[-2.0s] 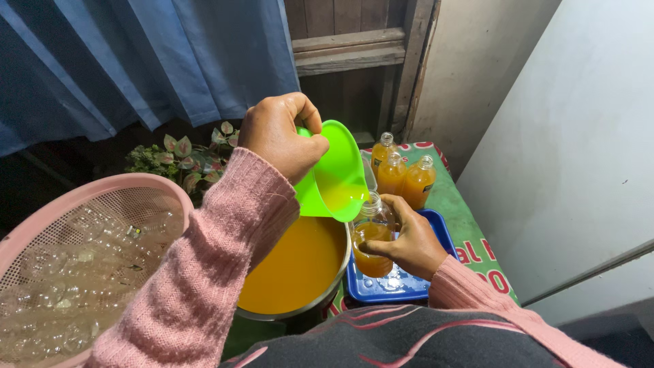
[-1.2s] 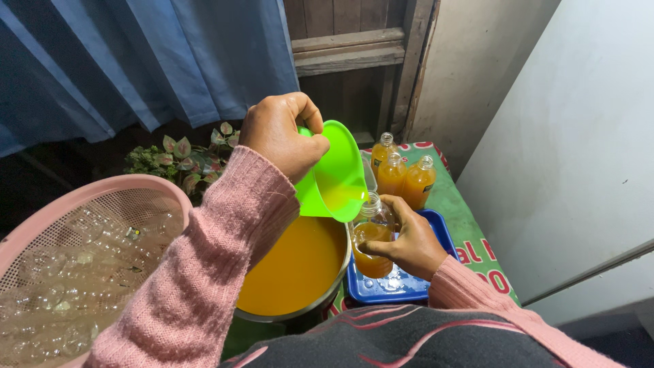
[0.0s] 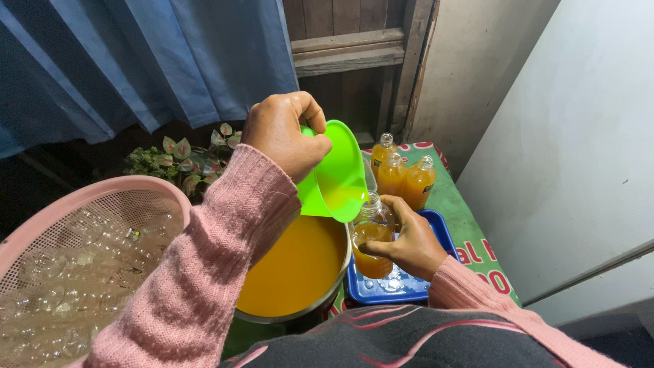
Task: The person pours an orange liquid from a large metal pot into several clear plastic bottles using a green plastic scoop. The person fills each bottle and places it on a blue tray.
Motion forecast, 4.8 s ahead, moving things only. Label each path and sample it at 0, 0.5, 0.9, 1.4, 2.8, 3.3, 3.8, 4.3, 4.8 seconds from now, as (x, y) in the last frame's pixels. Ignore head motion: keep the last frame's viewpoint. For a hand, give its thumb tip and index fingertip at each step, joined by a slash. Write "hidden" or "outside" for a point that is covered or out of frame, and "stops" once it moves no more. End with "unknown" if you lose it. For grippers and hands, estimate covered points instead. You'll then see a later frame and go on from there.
green plastic scoop: (330, 176) (331, 175) (332, 175) (332, 174) (337, 175) (339, 176) (339, 174) stops
left hand: (322, 137)/(318, 133) (323, 136)/(320, 129) (324, 137)/(321, 129) (326, 137)/(321, 129) (330, 138)/(329, 129) (334, 140)/(333, 130) (337, 139)/(336, 131) (340, 143)/(340, 133) (344, 145)/(346, 134)

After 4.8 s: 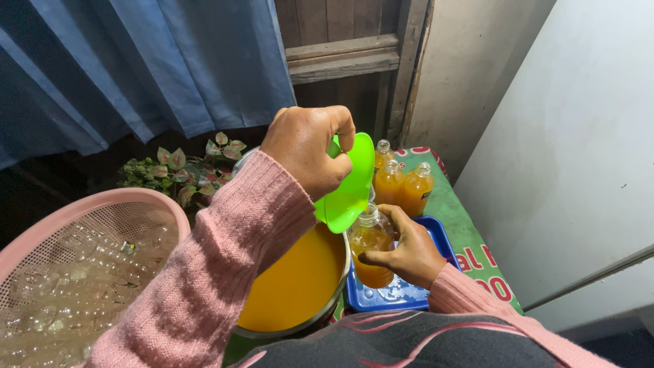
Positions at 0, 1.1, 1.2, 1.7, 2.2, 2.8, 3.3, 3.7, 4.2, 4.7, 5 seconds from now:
green plastic scoop: (341, 186) (345, 186) (346, 186) (348, 187) (339, 185) (297, 193) (273, 232) (271, 242) (260, 267) (244, 258) (260, 270)
clear plastic bottle of orange liquid: (372, 249) (372, 250) (372, 250) (372, 250) (373, 249) (388, 256) (386, 266) stops
left hand: (341, 154)/(343, 143) (348, 161)/(351, 152) (349, 163)/(352, 153) (356, 168)/(354, 159) (332, 156)/(333, 150) (257, 179)/(250, 176) (234, 221)/(225, 222) (233, 236)/(224, 237) (244, 257)/(232, 253) (263, 275)/(259, 266) (269, 272)/(264, 265)
right hand: (363, 257)/(375, 210) (364, 257)/(373, 213) (363, 258)/(373, 213) (363, 257)/(373, 213) (364, 256)/(375, 212) (382, 260)/(393, 222) (382, 272)/(394, 238) (376, 279)/(391, 240) (392, 231)/(402, 216) (393, 217)/(393, 209) (390, 221)/(391, 214)

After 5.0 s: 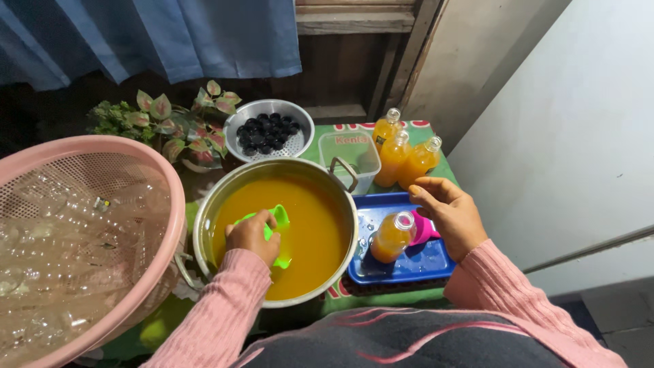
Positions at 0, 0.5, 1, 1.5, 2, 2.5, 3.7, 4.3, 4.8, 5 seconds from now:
green plastic scoop: (266, 233) (285, 214) (305, 201) (334, 182) (367, 145) (375, 143) (372, 143) (375, 141) stops
clear plastic bottle of orange liquid: (392, 238) (392, 238) (397, 240) (417, 204) (427, 206) (421, 206) (415, 213) stops
left hand: (276, 236)/(270, 227) (258, 206)/(252, 203) (269, 193)/(259, 188) (293, 146)/(286, 143) (332, 88)/(323, 87) (349, 85)/(342, 77) (354, 85)/(349, 77) (357, 84)/(352, 78) stops
right hand: (417, 190)/(415, 183) (407, 243)/(420, 215) (393, 246)/(400, 210) (413, 211)/(414, 166) (420, 217)/(424, 164) (415, 218)/(420, 162) (410, 224)/(412, 170) stops

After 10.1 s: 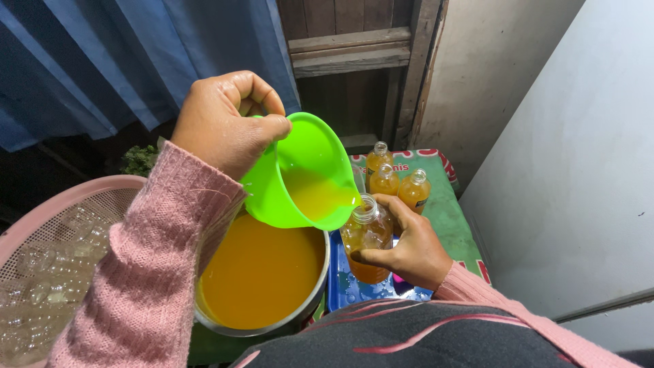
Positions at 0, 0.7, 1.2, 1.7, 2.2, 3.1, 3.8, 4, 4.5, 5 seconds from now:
green plastic scoop: (297, 172) (300, 173) (301, 175) (300, 175) (301, 176) (306, 176) (311, 176) (311, 176) (313, 177) (316, 178)
left hand: (284, 125)/(281, 118) (286, 125)/(285, 121) (287, 126)/(286, 120) (287, 127)/(285, 122) (289, 128)/(288, 122) (299, 126)/(296, 124) (304, 127)/(300, 126) (306, 127)/(302, 125) (310, 128)/(306, 124) (313, 130)/(311, 126)

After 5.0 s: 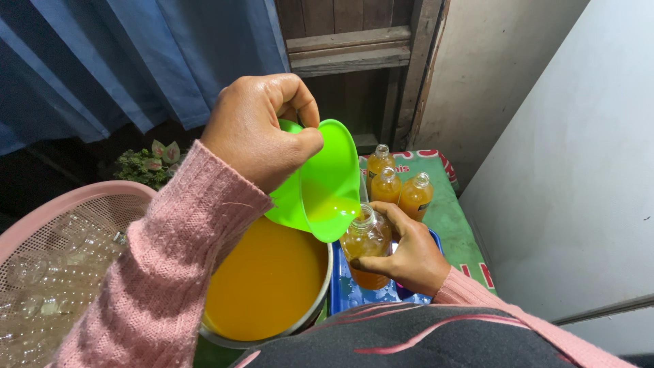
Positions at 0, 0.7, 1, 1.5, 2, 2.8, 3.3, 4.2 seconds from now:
green plastic scoop: (315, 182) (322, 186) (324, 188) (330, 190) (336, 193) (319, 173) (340, 191) (339, 199)
clear plastic bottle of orange liquid: (368, 247) (368, 250) (368, 250) (368, 251) (367, 252) (379, 248) (447, 204) (446, 209)
left hand: (311, 134)/(309, 130) (322, 138)/(315, 136) (327, 143)/(318, 139) (336, 149)/(328, 143) (339, 159)/(336, 147) (276, 138)/(271, 135) (295, 167)/(288, 166) (297, 184)/(291, 185)
right hand: (357, 263)/(367, 209) (356, 265)/(366, 212) (356, 266)/(367, 212) (356, 266)/(367, 212) (355, 266)/(367, 212) (373, 256)/(382, 205) (441, 205)/(462, 166) (442, 210)/(459, 186)

